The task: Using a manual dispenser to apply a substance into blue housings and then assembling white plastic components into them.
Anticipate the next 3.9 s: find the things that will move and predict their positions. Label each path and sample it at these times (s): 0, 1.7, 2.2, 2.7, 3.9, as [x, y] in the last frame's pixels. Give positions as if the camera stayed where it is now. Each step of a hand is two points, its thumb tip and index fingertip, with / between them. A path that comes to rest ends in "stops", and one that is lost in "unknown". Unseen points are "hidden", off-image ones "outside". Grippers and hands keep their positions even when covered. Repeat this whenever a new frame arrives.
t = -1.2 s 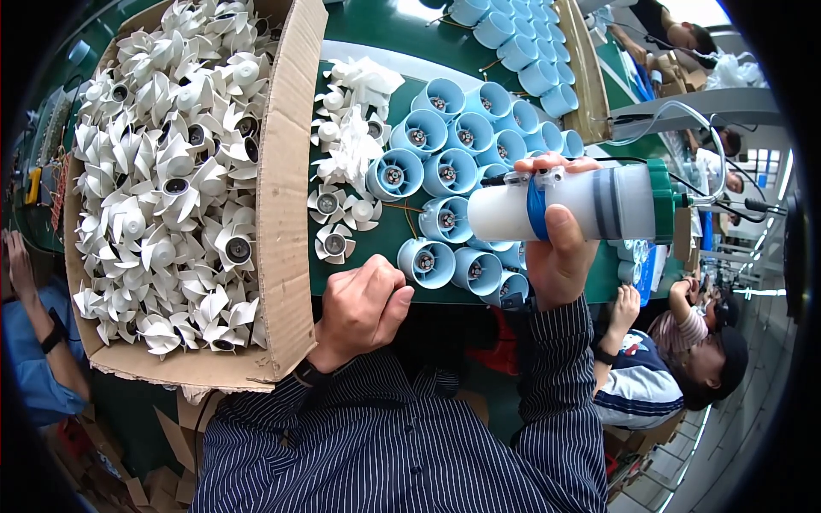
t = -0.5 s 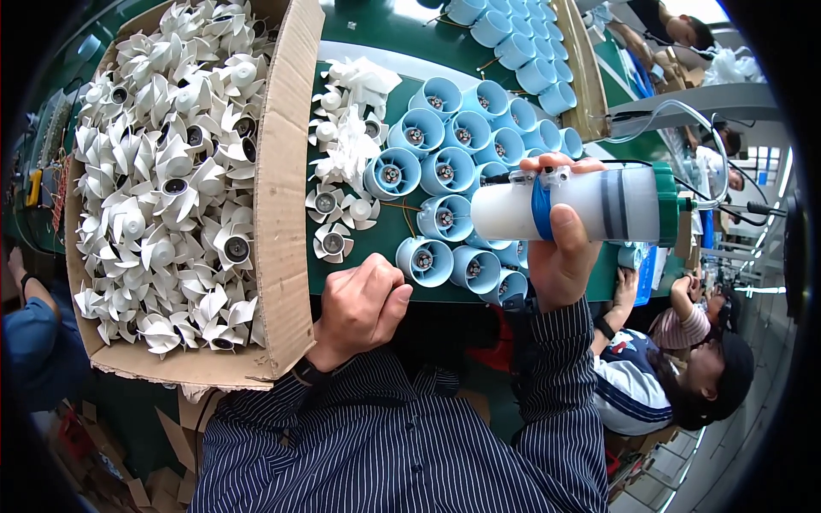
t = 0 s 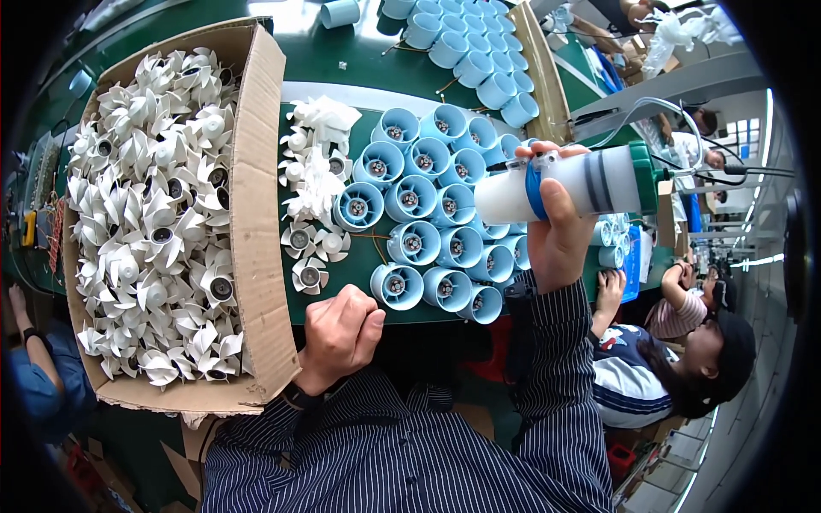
white cylindrical dispenser with green cap: [568, 186] [601, 178] [594, 142] [554, 131] [557, 134]
right hand: [548, 187]/[562, 149] [584, 172]/[594, 140] [568, 133]/[578, 112] [522, 126]/[536, 103] [526, 129]/[540, 105]

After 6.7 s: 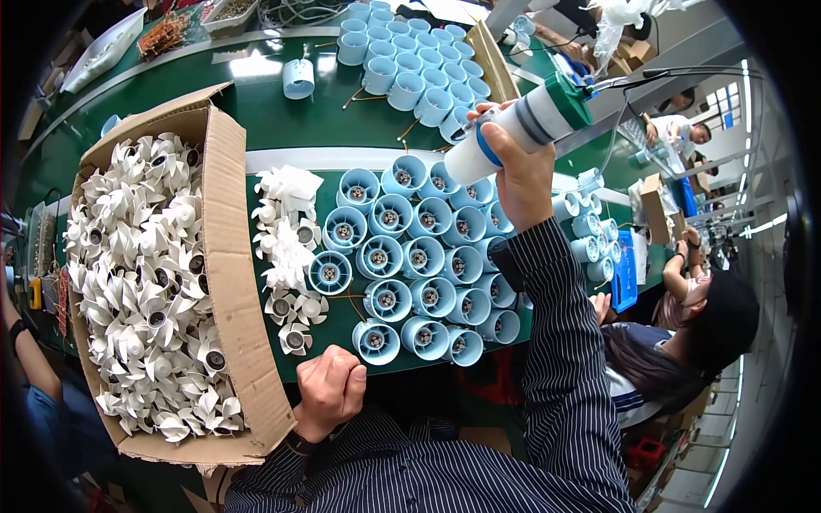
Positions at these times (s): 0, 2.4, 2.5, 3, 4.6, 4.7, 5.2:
white cylindrical dispenser with green cap: [520, 132] [511, 114] [535, 123] [518, 112] [469, 150] [470, 150] [459, 170]
right hand: [484, 128]/[498, 107] [471, 114]/[485, 91] [504, 113]/[512, 90] [482, 101]/[485, 80] [427, 156]/[444, 124] [429, 154]/[446, 122] [419, 185]/[436, 137]

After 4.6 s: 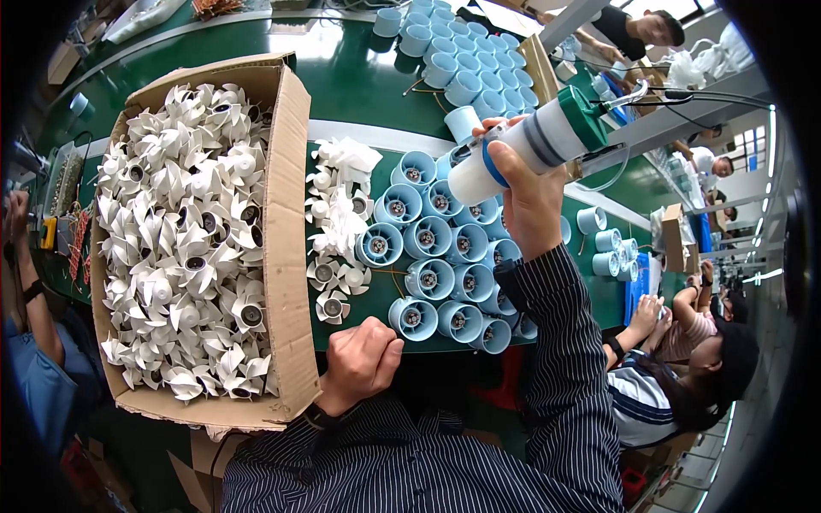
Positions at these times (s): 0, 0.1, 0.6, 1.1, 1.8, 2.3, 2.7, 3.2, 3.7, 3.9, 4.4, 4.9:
white cylindrical dispenser with green cap: [529, 149] [529, 149] [525, 163] [519, 184] [520, 187] [522, 189] [503, 190] [462, 191] [467, 190] [467, 191] [509, 193] [552, 178]
left hand: [398, 337]/[390, 341] [397, 337]/[389, 341] [399, 336]/[389, 340] [407, 417]/[396, 414] [368, 452]/[359, 431] [351, 429]/[351, 417] [362, 424]/[355, 410] [366, 430]/[356, 412] unknown
right hand: [492, 148]/[507, 123] [494, 146]/[509, 122] [490, 170]/[505, 132] [479, 193]/[497, 156] [481, 193]/[498, 156] [488, 196]/[504, 159] [465, 202]/[484, 155] [424, 205]/[446, 157] [429, 204]/[448, 156] [428, 205]/[448, 157] [492, 196]/[498, 144] [524, 177]/[537, 134]

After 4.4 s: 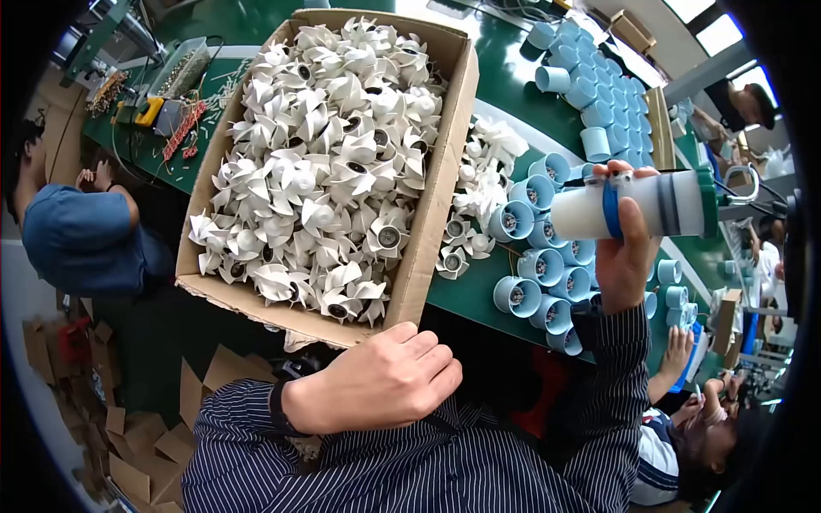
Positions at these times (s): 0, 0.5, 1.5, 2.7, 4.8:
white cylindrical dispenser with green cap: [635, 206] [660, 202] [621, 175] [620, 175] [629, 154]
left hand: [437, 382]/[439, 369] [449, 391]/[454, 371] [451, 340]/[450, 332] [449, 340]/[450, 329] [468, 363]/[467, 350]
right hand: [626, 203]/[634, 166] [652, 195]/[663, 168] [597, 170]/[612, 144] [593, 167]/[614, 145] [607, 142]/[622, 127]

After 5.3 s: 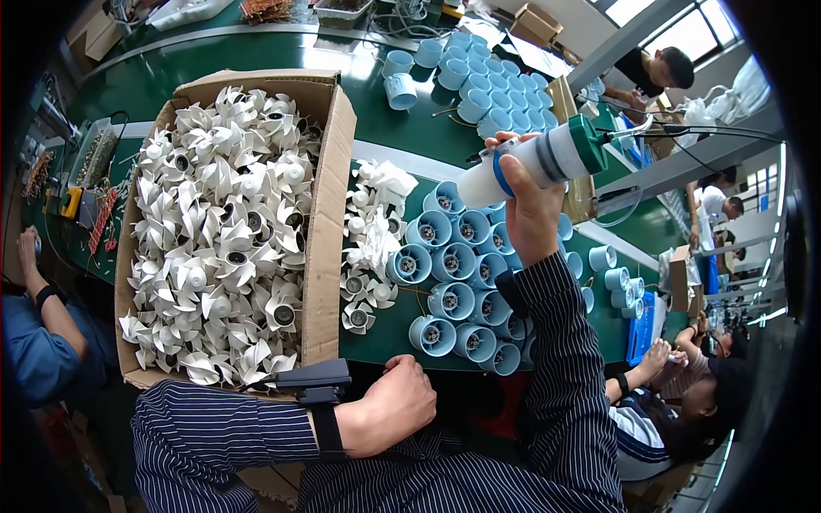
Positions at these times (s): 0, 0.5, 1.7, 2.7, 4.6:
white cylindrical dispenser with green cap: [532, 163] [646, 209] [693, 263] [682, 272] [645, 292]
right hand: [504, 159]/[520, 138] [647, 202]/[651, 178] [590, 352]/[585, 346] [675, 280]/[671, 235] [629, 284]/[640, 270]

